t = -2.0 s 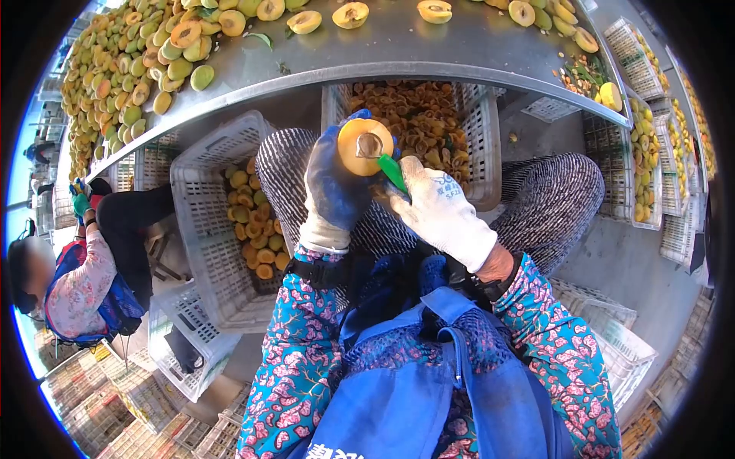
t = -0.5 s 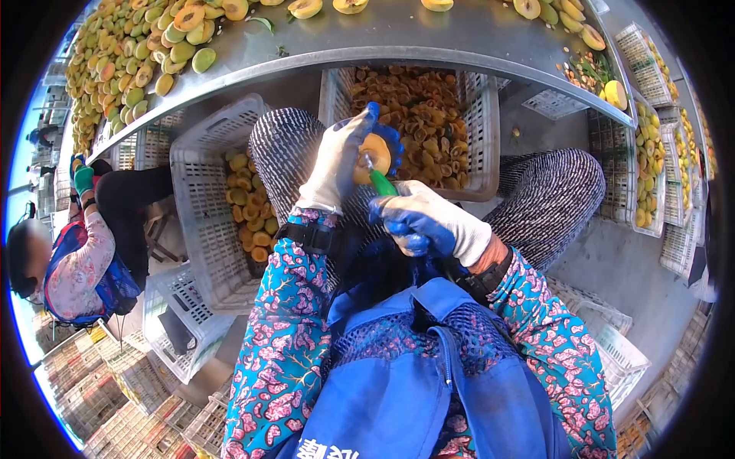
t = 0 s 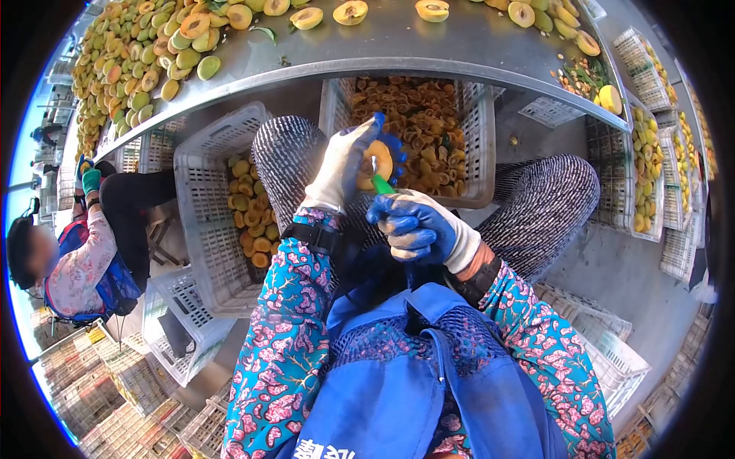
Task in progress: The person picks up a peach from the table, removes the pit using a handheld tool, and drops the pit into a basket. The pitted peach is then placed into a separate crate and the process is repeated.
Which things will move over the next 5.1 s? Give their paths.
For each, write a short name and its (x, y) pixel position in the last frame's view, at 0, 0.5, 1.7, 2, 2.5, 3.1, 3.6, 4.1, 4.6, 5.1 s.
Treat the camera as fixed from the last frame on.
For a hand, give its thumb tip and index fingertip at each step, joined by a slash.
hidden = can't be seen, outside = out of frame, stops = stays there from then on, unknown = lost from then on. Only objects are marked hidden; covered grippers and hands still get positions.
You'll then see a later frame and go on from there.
green-handled pitting tool: (380, 184) (422, 147) (448, 140) (420, 133) (367, 161) (369, 190) (366, 196) (370, 193) (412, 159) (427, 169)
orange peach half: (374, 164) (351, 128) hidden hidden hidden hidden hidden hidden hidden hidden
yellow peach half: (350, 13) (350, 13) (352, 5) (317, 109) (336, 139) (354, 166) (358, 173) (365, 171) (355, 130) hidden
left hand: (377, 115)/(390, 138) (318, 92)/(341, 95) outside (287, 81)/(322, 75) (296, 112)/(340, 98) (338, 115)/(364, 135) (357, 110)/(381, 147) (361, 109)/(387, 146) (338, 90)/(355, 95) (195, 162)/(183, 162)
right hand: (397, 200)/(374, 216) (420, 169)/(400, 183) (440, 157)/(443, 162) (413, 163)/(419, 157) (374, 189)/(386, 164) (371, 220)/(373, 220) (365, 222)/(370, 229) (374, 212)/(376, 222) (412, 180)/(401, 190) (425, 182)/(438, 181)

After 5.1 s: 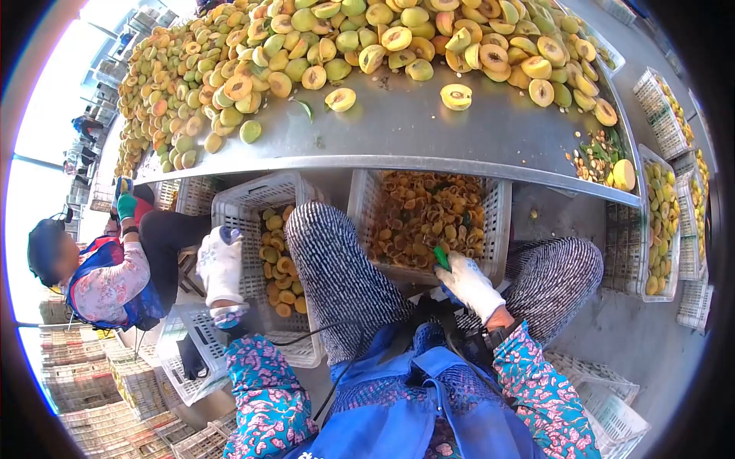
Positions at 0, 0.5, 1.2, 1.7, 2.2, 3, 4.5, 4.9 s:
green-handled pitting tool: (441, 256) (445, 242) (390, 242) (372, 255) (380, 271) (375, 271) (454, 244) (437, 204)
yellow peach half: (340, 100) (350, 98) (344, 215) (348, 237) (369, 250) (378, 248) hidden hidden
yellow peach half: (456, 96) (456, 96) (456, 96) (456, 96) (456, 96) (456, 96) (454, 110) (404, 223)
left hand: (235, 229)/(224, 225) (353, 100)/(339, 90) (310, 192)/(353, 180) (318, 208)/(357, 206) (356, 205)/(381, 222) (369, 199)/(398, 234) (463, 110)/(451, 102) (394, 211)/(399, 206)
right hand: (437, 270)/(450, 267) (441, 254)/(449, 248) (386, 259)/(400, 251) (373, 275)/(385, 258) (375, 291)/(384, 282) (383, 282)/(369, 296) (449, 258)/(454, 260) (416, 228)/(419, 223)

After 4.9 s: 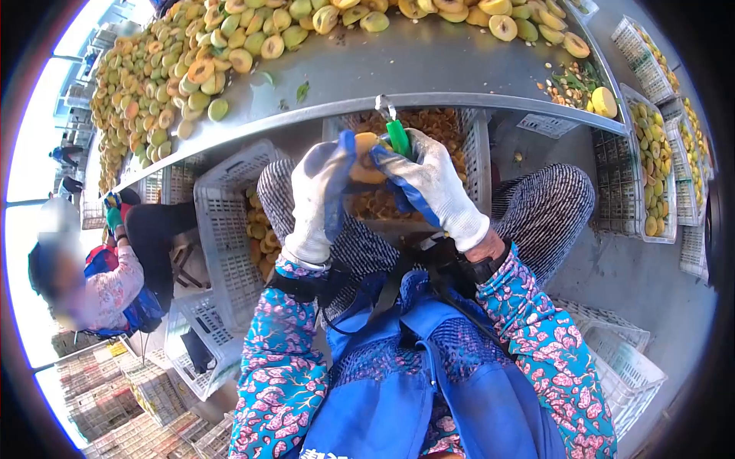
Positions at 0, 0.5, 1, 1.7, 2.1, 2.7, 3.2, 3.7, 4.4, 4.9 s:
green-handled pitting tool: (396, 133) (350, 182) (360, 177) (370, 184) (360, 192) (368, 208) (364, 215) (365, 218) (358, 221) (363, 224)
yellow peach half: (366, 157) hidden hidden (343, 170) (344, 178) (357, 194) (355, 199) (359, 203) (354, 203) (359, 211)
left hand: (351, 144)/(359, 142) (330, 167)/(356, 172) (339, 161)/(366, 161) (309, 148)/(351, 139) (315, 153)/(350, 150) (344, 161)/(364, 168) (340, 150)/(363, 166) (345, 153)/(368, 168) (345, 155)/(370, 175) (372, 164)/(384, 195)
right hand: (377, 158)/(382, 156) (362, 197)/(364, 181) (367, 188)/(368, 176) (367, 200)/(385, 188) (362, 211)/(374, 195) (363, 229)/(375, 232) (359, 231)/(360, 236) (359, 237)/(364, 242) (357, 236)/(355, 248) (377, 231)/(361, 249)

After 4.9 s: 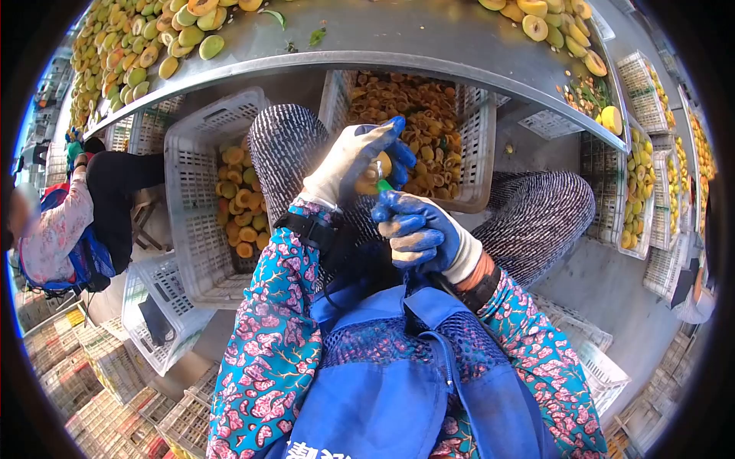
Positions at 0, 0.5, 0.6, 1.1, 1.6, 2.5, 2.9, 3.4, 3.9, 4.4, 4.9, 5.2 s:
green-handled pitting tool: (384, 186) (394, 157) (418, 149) (434, 173) (435, 162) (423, 150) (409, 158) (406, 159) (409, 161) (417, 159) (420, 152) (422, 158)
yellow peach half: (374, 171) (371, 133) (361, 128) (187, 172) hidden hidden hidden hidden hidden hidden hidden hidden
peach pit: hidden (384, 139) (407, 124) hidden hidden hidden hidden hidden hidden hidden hidden hidden
bunch of peach halves: hidden hidden hidden hidden outside outside (391, 34) (381, 42) (381, 42) (381, 42) (448, 36) (477, 51)
left hand: (401, 121)/(403, 158) (343, 87)/(376, 99) (331, 82)/(364, 90) (158, 132)/(176, 130) (279, 12)/outside outside outside outside outside outside outside (493, 2)/outside
right hand: (397, 196)/(380, 214) (407, 165)/(397, 185) (434, 163)/(415, 183) (436, 183)/(440, 178) (436, 175)/(443, 170) (424, 157)/(425, 148) (411, 167)/(414, 159) (404, 166)/(406, 159) (407, 168)/(411, 159) (418, 169)/(423, 163) (423, 165)/(428, 158) (426, 172)/(431, 165)

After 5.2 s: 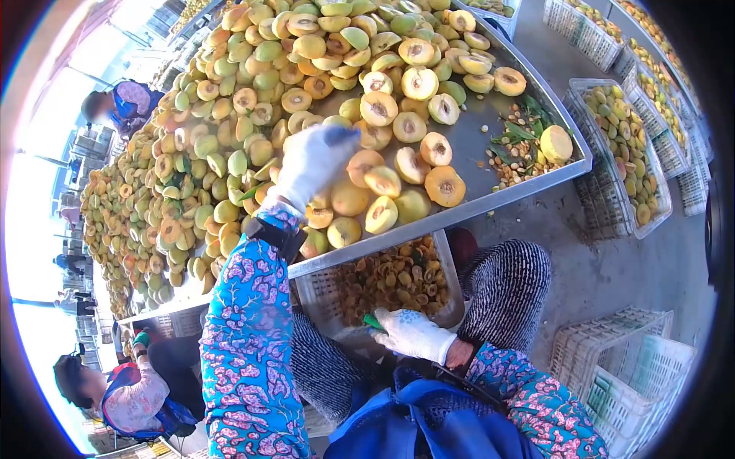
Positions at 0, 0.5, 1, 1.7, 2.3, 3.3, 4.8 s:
green-handled pitting tool: (372, 321) (369, 321) (369, 313) (334, 353) (337, 351) (333, 362) (330, 354)
large yellow peach half: hidden hidden (253, 357) (304, 345) (315, 342) (334, 339) (320, 323)
bunch of peach halves: (379, 189) (317, 218) stops
left hand: (353, 142)/(346, 134) (395, 125)/(378, 97) (232, 352)/(248, 337) (295, 346)/(290, 318) (283, 323)/(308, 314) (319, 312)/(335, 311) (288, 304)/(308, 298)
right hand: (377, 335)/(384, 321) (374, 335)/(381, 319) (368, 330)/(380, 323) (337, 367)/(343, 354) (342, 365)/(346, 351) (337, 377)/(339, 379) (345, 355)/(332, 375)

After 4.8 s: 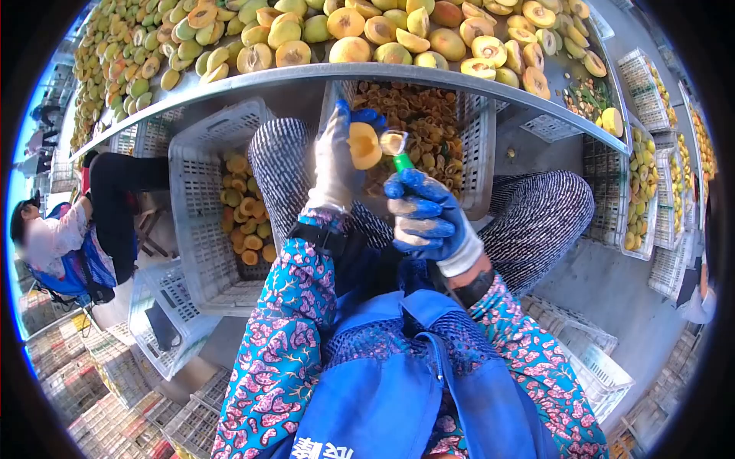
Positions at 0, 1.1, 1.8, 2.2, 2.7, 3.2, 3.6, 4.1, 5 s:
green-handled pitting tool: (402, 162) (416, 190) (372, 162) (370, 170) (369, 183) (371, 180) (371, 181) (376, 190) (389, 167)
yellow peach half: (293, 54) (296, 47) (337, 133) (347, 146) (356, 161) (360, 162) (361, 166) (365, 176) (357, 140)
left hand: (338, 107)/(362, 111) (307, 39)/(275, 27) (299, 108)/(340, 101) (310, 112)/(346, 108) (336, 114)/(370, 136) (345, 111)/(374, 136) (356, 113)/(378, 144) (381, 127)/(388, 161) (325, 103)/(366, 111)
right hand: (415, 174)/(394, 191) (413, 202)/(419, 195) (367, 184)/(384, 172) (368, 191)/(381, 177) (362, 203)/(369, 216) (369, 197)/(365, 207) (373, 201)/(366, 214) (382, 202)/(370, 222) (403, 176)/(385, 189)

